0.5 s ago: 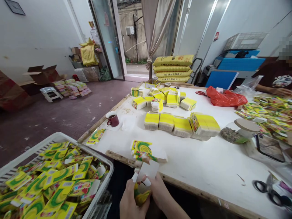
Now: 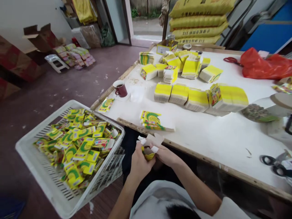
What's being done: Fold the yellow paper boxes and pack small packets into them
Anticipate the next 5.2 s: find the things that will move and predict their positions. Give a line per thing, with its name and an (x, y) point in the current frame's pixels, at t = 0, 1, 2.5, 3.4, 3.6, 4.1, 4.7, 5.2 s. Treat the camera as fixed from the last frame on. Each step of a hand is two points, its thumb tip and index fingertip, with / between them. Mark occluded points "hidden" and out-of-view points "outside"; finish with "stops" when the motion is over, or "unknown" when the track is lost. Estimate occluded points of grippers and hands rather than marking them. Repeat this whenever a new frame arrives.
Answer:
yellow paper box: (154, 119) (154, 119) (137, 153) (137, 150) (137, 148) (139, 145) (145, 151) (147, 150)
left hand: (152, 155)/(143, 141) (148, 155)/(142, 143) (136, 152)/(140, 142) (131, 147)/(132, 139) (133, 149)/(133, 139) (136, 145)/(135, 144) (153, 160)/(144, 140) (150, 154)/(143, 142)
right hand: (149, 146)/(140, 140) (152, 151)/(146, 149) (147, 155)/(149, 153) (143, 156)/(144, 150) (142, 155)/(144, 148) (148, 147)/(147, 148) (149, 151)/(146, 141) (148, 143)/(140, 143)

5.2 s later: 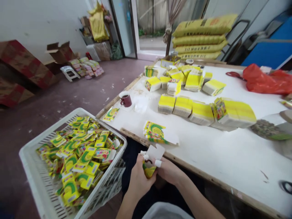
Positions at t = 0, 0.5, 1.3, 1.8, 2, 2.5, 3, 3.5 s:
yellow paper box: (150, 165) (149, 163) (146, 160) (135, 153) (89, 134) hidden hidden hidden
yellow paper box: (157, 132) (157, 132) (157, 132) (157, 132) (157, 132) (158, 130) (157, 131) (137, 157)
left hand: (153, 168)/(146, 155) (153, 170)/(148, 153) (151, 167)/(146, 154) (138, 159)/(128, 149) (104, 151)/(100, 151) (139, 155)/(135, 149) (143, 158)/(141, 148) (126, 161)/(138, 155)
right hand: (152, 157)/(143, 156) (149, 166)/(143, 151) (156, 161)/(148, 156) (155, 155)/(155, 140) (163, 136)/(164, 132) (163, 136)/(165, 132) (160, 141)/(163, 136) (145, 167)/(144, 157)

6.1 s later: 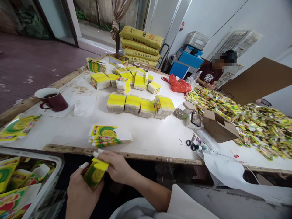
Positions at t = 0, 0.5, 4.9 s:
yellow paper box: (108, 133) (108, 133) (91, 180)
left hand: (101, 173)/(91, 165) (101, 181)/(91, 169) (99, 184)/(90, 172)
right hand: (102, 167)/(91, 161) (102, 182)/(97, 171) (98, 183)/(94, 173)

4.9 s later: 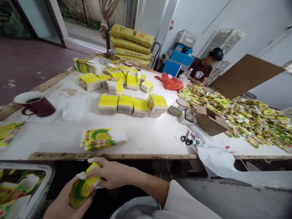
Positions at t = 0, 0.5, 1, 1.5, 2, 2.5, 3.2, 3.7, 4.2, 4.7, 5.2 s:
yellow paper box: (102, 137) (102, 137) (103, 137) (77, 166) (69, 189) (86, 185) (97, 183) (89, 183) (87, 186) (65, 189) hidden
yellow paper box: hidden hidden hidden (85, 148) (85, 148) (85, 148) (85, 148) (85, 148) (85, 148) (85, 148) (97, 142)
left hand: (93, 189)/(83, 177) (98, 190)/(89, 176) (15, 205)/outside (48, 215)/(60, 177) (63, 202)/(70, 183) (98, 204)/(82, 172) (107, 188)/(96, 174) (97, 192)/(85, 178) (98, 194)/(86, 178) (70, 196)/(48, 190) (12, 207)/outside
right hand: (92, 187)/(87, 177) (95, 187)/(86, 169) (111, 140)/(112, 137) (97, 167)/(100, 158) (85, 193)/(89, 183) (101, 177)/(96, 185) (91, 178)/(87, 164) (101, 178)/(86, 176) (99, 180)/(89, 184) (99, 175)/(94, 159) (113, 145)/(114, 137)

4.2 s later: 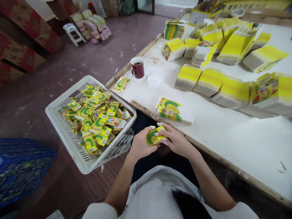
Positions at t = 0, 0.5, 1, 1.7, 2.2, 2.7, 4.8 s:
yellow paper box: (156, 136) (144, 128) hidden hidden hidden hidden hidden
maroon mug: (137, 68) (137, 68) (137, 68) (137, 68) (137, 68) (137, 68) (136, 53)
left hand: (159, 145)/(155, 130) (145, 134)/(137, 123) (121, 120)/(117, 113) (94, 102)/(83, 101) (110, 117)/(104, 114) (98, 135)/(86, 137) (128, 52)/(132, 62)
right hand: (163, 138)/(157, 135) (164, 135)/(164, 121) (177, 118)/(179, 112) (177, 118)/(181, 113) (176, 117)/(179, 113) (178, 117)/(177, 113) (179, 118)/(177, 114)

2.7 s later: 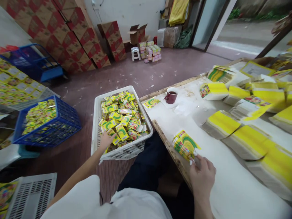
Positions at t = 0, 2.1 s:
maroon mug: (172, 96) (177, 88)
left hand: (116, 132)/(109, 129) (171, 86)/(170, 93)

